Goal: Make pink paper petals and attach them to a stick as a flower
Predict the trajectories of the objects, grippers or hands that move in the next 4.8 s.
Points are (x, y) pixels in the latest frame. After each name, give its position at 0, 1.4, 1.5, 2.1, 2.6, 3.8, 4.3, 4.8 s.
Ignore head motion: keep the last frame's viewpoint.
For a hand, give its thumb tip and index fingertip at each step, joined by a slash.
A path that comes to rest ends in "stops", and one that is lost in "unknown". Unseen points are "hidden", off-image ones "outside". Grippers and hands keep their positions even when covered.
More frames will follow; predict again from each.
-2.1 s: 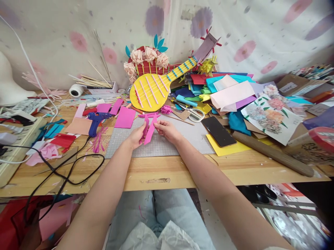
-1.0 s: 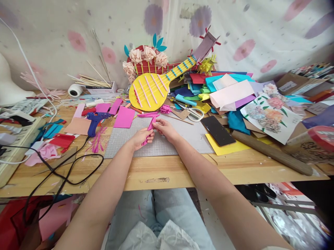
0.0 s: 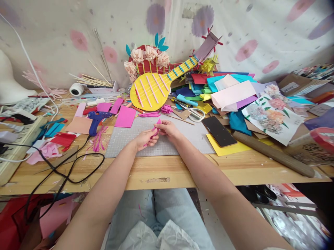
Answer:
folded pink paper strips: (156, 128) (156, 125) (157, 128) (156, 122) (157, 122) (151, 132) (149, 132) (137, 127)
left hand: (159, 128)/(161, 135) (159, 126)/(158, 132) (159, 127)/(160, 132) (157, 126)/(161, 130) (159, 128)/(162, 132) (155, 125)/(161, 128) (156, 128)/(156, 132) (138, 119)/(141, 119)
right hand: (153, 125)/(157, 127) (153, 122)/(157, 125) (155, 120)/(159, 124) (161, 113)/(161, 121) (158, 117)/(161, 124) (148, 132)/(153, 133) (152, 124)/(153, 125) (156, 121)/(156, 119)

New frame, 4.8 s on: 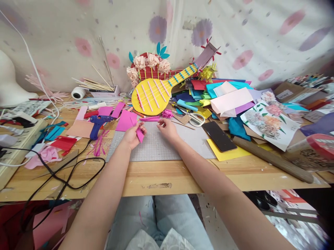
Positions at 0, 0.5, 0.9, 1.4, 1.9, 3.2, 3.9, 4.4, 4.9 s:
folded pink paper strips: (138, 131) (135, 131) (135, 130) (142, 127) (138, 125) (139, 126) (138, 125) stops
folded pink paper strips: (150, 119) (147, 118) (152, 122) (154, 132) (154, 130) (153, 131) (150, 132) stops
left hand: (140, 123)/(143, 123) (136, 122)/(140, 122) (136, 120)/(139, 122) (153, 126)/(149, 129) (149, 126)/(144, 128) (149, 125)/(145, 128) (148, 123)/(142, 130) (145, 122)/(142, 128) (145, 122)/(142, 128)
right hand: (158, 125)/(157, 123) (151, 118)/(149, 119) (153, 123)/(153, 122) (154, 134)/(153, 129) (158, 130)/(157, 125) (152, 129)/(153, 126) (154, 130)/(153, 125) (153, 131)/(153, 126) (152, 132)/(151, 128)

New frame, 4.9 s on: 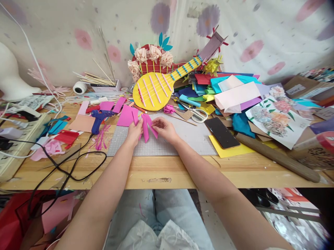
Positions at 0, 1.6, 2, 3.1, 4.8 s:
folded pink paper strips: (136, 120) hidden (143, 121) (145, 123) (147, 123)
folded pink paper strips: (149, 127) (148, 132) (150, 133) (161, 119) (159, 117)
right hand: (153, 128)/(152, 123) (149, 132)/(151, 128) (149, 125)/(153, 129) (159, 117)/(163, 122) (153, 123)/(158, 126)

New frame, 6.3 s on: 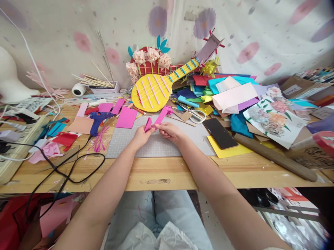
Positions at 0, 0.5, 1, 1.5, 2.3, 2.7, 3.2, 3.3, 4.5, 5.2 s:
folded pink paper strips: (148, 126) (150, 127) (147, 125) (149, 131) (150, 131) (155, 128) (156, 128) (156, 130) (159, 126) (156, 126)
folded pink paper strips: (161, 117) (162, 124) (161, 121) (153, 129) hidden hidden hidden hidden hidden hidden
left hand: (157, 128)/(154, 130) (160, 131)/(157, 133) (156, 124)/(155, 129) (148, 117)/(161, 125) (154, 124)/(157, 128) (157, 134)/(158, 136) (160, 131)/(162, 138) (160, 130)/(162, 139) (159, 134)/(163, 137) (155, 130)/(155, 133)
right hand: (154, 124)/(159, 128) (166, 114)/(171, 120) (160, 120)/(166, 123) (150, 131)/(157, 133) (155, 121)/(156, 119) (154, 131)/(151, 123) (154, 126)/(157, 128) (154, 126)/(159, 128) (159, 124)/(162, 120) (162, 121)/(162, 117)

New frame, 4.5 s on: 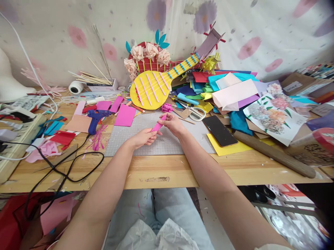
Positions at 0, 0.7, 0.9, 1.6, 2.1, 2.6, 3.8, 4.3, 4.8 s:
folded pink paper strips: (158, 124) (155, 124) (152, 127) (152, 127) (152, 126) (152, 126) (153, 131) (158, 128) (154, 121)
left hand: (158, 132)/(162, 135) (154, 128)/(154, 131) (149, 130)/(149, 134) (146, 129)/(145, 127) (144, 129)/(145, 127) (146, 129)/(145, 126) (148, 124)/(144, 118) (166, 131)/(162, 136) (159, 124)/(157, 129)
right hand: (159, 122)/(161, 118) (162, 118)/(161, 115) (159, 125)/(159, 121) (159, 126)/(157, 122) (161, 127)/(158, 124) (160, 126)/(159, 124) (164, 128)/(163, 128) (163, 126)/(162, 126) (174, 117)/(173, 117)

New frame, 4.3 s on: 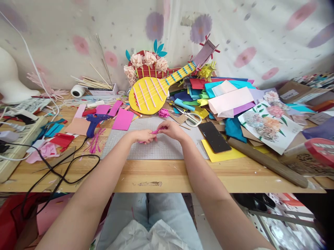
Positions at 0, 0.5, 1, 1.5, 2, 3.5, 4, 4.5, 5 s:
folded pink paper strips: (153, 133) (150, 127) (127, 123) (118, 121) (116, 125) (126, 124) (128, 125) (128, 126) (138, 124)
yellow paper lute: (154, 92) (154, 92) (154, 92) (154, 92) (151, 93) (143, 84) (143, 91) stops
small tape roll: hidden hidden hidden hidden hidden (154, 109) (154, 110) (154, 100) (153, 123)
left hand: (161, 136)/(157, 141) (155, 129)/(153, 134) (133, 118)/(134, 122) (121, 118)/(124, 118) (118, 120)/(121, 117) (128, 119)/(132, 118) (130, 120)/(134, 118) (129, 120)/(134, 119) (148, 133)/(144, 125)
right hand: (158, 131)/(157, 131) (169, 123)/(169, 123) (173, 118)/(172, 117) (167, 108)/(168, 106) (161, 97)/(162, 97) (154, 103)/(155, 100) (154, 112)/(155, 109) (157, 100)/(158, 100) (156, 124)/(158, 124)

